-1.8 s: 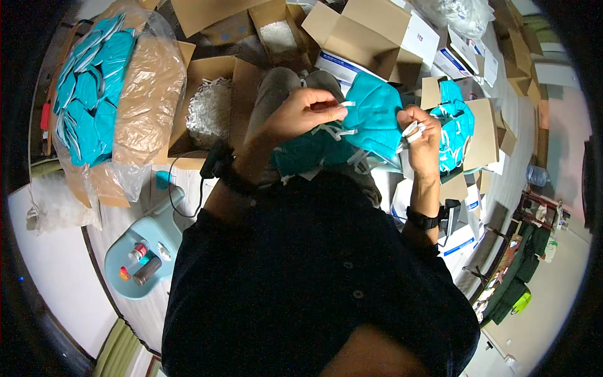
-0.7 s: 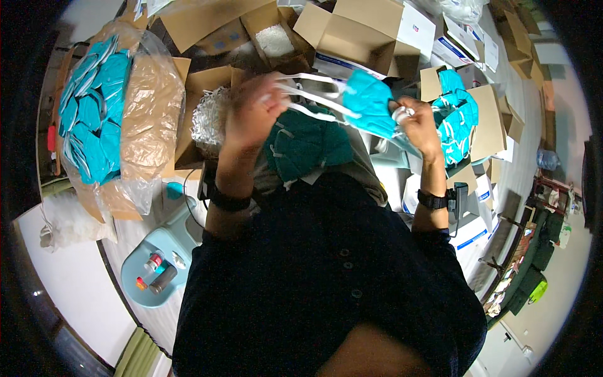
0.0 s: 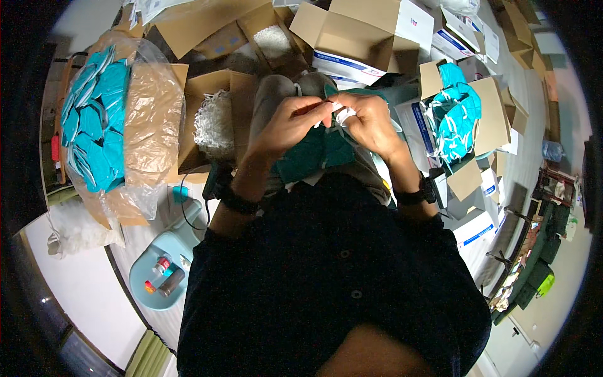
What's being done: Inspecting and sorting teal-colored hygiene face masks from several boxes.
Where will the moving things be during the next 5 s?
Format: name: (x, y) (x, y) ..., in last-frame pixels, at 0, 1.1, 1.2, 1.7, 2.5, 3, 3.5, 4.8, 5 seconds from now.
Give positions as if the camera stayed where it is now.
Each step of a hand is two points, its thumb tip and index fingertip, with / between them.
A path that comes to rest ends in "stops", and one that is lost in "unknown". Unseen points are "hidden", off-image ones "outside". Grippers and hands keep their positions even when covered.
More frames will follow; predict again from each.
bunch of teal face masks: (363, 99) (351, 98) (354, 99) (370, 90) (384, 135) (381, 101) (377, 156) (396, 105) (343, 90)
teal face mask: hidden hidden hidden (303, 132) (311, 138) (349, 117) (371, 103) (329, 102) (318, 98)
left hand: (331, 109)/(325, 125) (362, 102)/(360, 119) (365, 110)/(360, 128) (333, 127)/(339, 147) (303, 132)/(297, 127) (331, 100)/(327, 98) (339, 118)/(337, 120) (331, 106)/(328, 123) (331, 120)/(324, 131)
right hand: (352, 116)/(334, 100) (381, 92)/(378, 84) (386, 90)/(387, 83) (414, 83)/(405, 79) (399, 109)/(396, 119) (368, 118)/(374, 123) (396, 93)/(388, 96) (341, 121)/(338, 88) (345, 119)/(333, 109)

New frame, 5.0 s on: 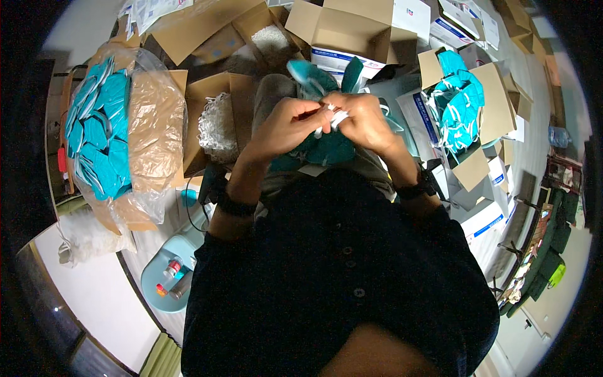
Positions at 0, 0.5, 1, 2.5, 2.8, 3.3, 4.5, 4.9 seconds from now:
bunch of teal face masks: (339, 85) (352, 99) (358, 90) (363, 76) (387, 153) (369, 141) (384, 107) (361, 95)
teal face mask: hidden hidden (296, 127) (366, 121) (360, 112) (362, 73) (329, 100) (311, 90)
left hand: (328, 115)/(322, 127) (355, 124)/(348, 139) (343, 130)/(352, 143) (329, 126)/(314, 130) (328, 104)/(318, 111) (354, 107)/(340, 115) (302, 91)/(318, 104) (322, 112)/(322, 121)
right hand: (343, 114)/(331, 105) (393, 78)/(390, 72) (398, 85)/(389, 83) (402, 109)/(400, 111) (394, 104)/(406, 115) (387, 80)/(389, 95) (390, 86)/(388, 91) (321, 114)/(314, 103)

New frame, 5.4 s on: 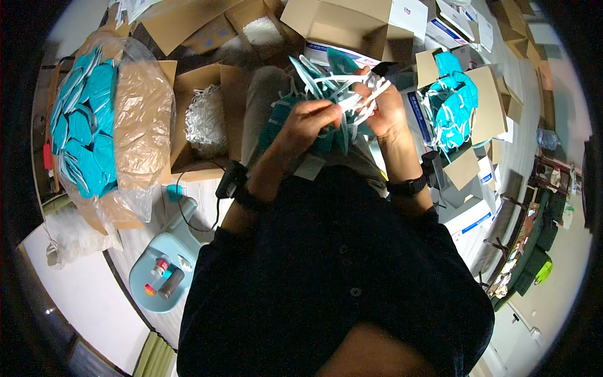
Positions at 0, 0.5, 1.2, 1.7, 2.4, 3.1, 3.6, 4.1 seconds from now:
bunch of teal face masks: (334, 90) (339, 86) (335, 93) (352, 83) (354, 93) (372, 102) (374, 112) (372, 111)
teal face mask: hidden hidden hidden hidden hidden (297, 123) (301, 129) (336, 96)
left hand: (340, 110)/(336, 127) (330, 135)/(321, 154) (327, 115)/(341, 128) (336, 129)/(354, 134) (313, 106)/(325, 105) (247, 26)/(259, 38) (292, 113)/(289, 103) (314, 81)/(309, 75)
right hand: (372, 72)/(364, 70) (385, 55)/(386, 53) (377, 57)/(362, 59) (402, 51)/(399, 52) (412, 64)/(394, 75) (429, 86)/(416, 90) (404, 94)/(399, 109) (359, 103)/(366, 111)

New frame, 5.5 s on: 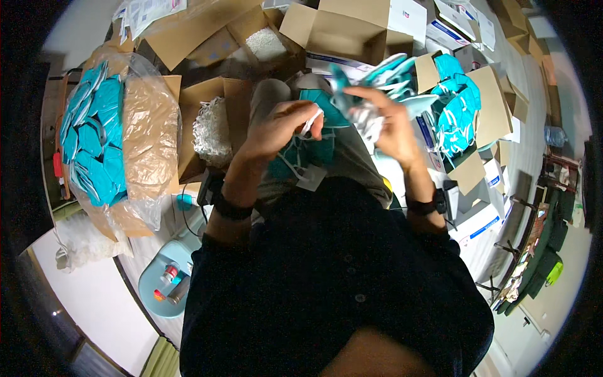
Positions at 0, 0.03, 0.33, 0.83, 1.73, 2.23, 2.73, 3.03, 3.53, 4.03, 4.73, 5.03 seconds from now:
bunch of teal face masks: (384, 87) (376, 87) (337, 98) (347, 99) (373, 118) (378, 125) (381, 119) (377, 133) (381, 151) stops
teal face mask: (322, 107) (320, 105) (299, 99) hidden hidden hidden hidden hidden hidden hidden hidden hidden
teal face mask: hidden hidden hidden hidden (298, 133) (314, 147) (340, 89) (358, 94) (380, 104) (368, 108) (370, 103) (367, 102)
left hand: (315, 105)/(316, 131) (318, 108)/(318, 132) (325, 124)/(320, 139) (351, 126)/(346, 143) (317, 140)/(331, 137) (330, 131)/(331, 119) (311, 81)/(317, 82) (318, 84)/(316, 87) (315, 112)/(313, 110) (344, 104)/(341, 96) (329, 101)/(328, 98) (331, 110)/(331, 109)
right hand: (360, 117)/(359, 94) (349, 121)/(345, 92) (327, 126)/(319, 114) (383, 82)/(377, 82) (425, 100)/(418, 96) (380, 122)/(379, 130) (368, 121)/(368, 113) (371, 114)/(374, 117) (403, 106)/(399, 117) (387, 115)/(385, 120) (390, 108)/(394, 124) (388, 108)/(393, 124)

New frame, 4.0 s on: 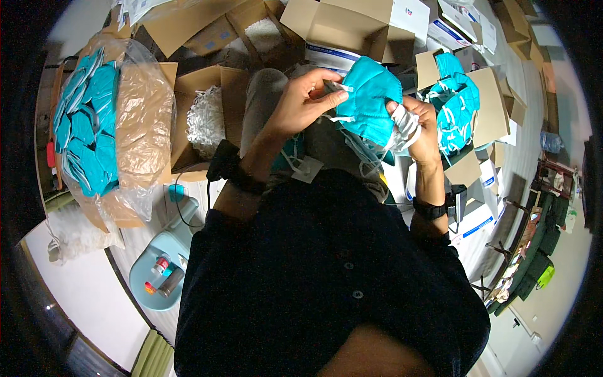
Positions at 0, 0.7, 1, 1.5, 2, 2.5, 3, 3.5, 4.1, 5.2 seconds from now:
bunch of teal face masks: (379, 146) (376, 148) (375, 147) (386, 143) (372, 98) (338, 105) (353, 103) (349, 88) (328, 86) (356, 98)
teal face mask: (368, 100) (369, 95) (367, 95) (379, 96) (332, 108) hidden hidden hidden hidden hidden
left hand: (344, 96)/(341, 88) (328, 92)/(327, 89) (330, 101)/(330, 100) (279, 106)/(274, 99) (317, 90)/(327, 110) (337, 115)/(332, 127) (351, 123)/(340, 134) (326, 149)/(324, 161) (316, 119)/(331, 127) (253, 26)/(255, 32)
right hand: (387, 107)/(384, 113) (390, 101)/(393, 117) (388, 101)/(392, 117) (392, 106)/(399, 117) (362, 108)/(358, 87) (343, 108)/(342, 102) (382, 84)/(376, 79) (387, 68)/(384, 63) (379, 65)/(372, 61) (407, 89)/(392, 84)

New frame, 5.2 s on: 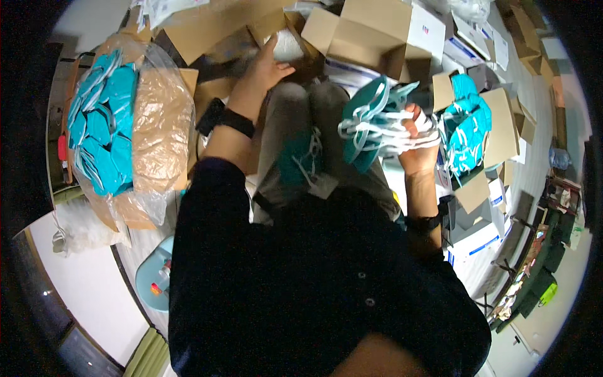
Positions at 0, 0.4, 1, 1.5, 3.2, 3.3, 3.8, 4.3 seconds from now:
bunch of teal face masks: (377, 121) (383, 126) (383, 113) (384, 139) (346, 111) (343, 114) (349, 106) (354, 109)
teal face mask: (300, 157) (304, 160) (341, 126) (358, 100) (311, 108) (315, 104) hidden hidden
left hand: (280, 39)/(280, 45) (295, 149)/(286, 138) (336, 95)/(337, 90) (326, 89)/(318, 81) (334, 123)/(327, 139) (333, 129)/(324, 143) (340, 119)/(336, 134) (338, 146)/(337, 165)
right hand: (425, 115)/(412, 109) (428, 117)/(415, 112) (377, 129)/(375, 113) (393, 121)/(392, 116) (332, 146)/(325, 116) (325, 148)/(319, 130) (360, 111)/(358, 109) (387, 94)/(377, 90)

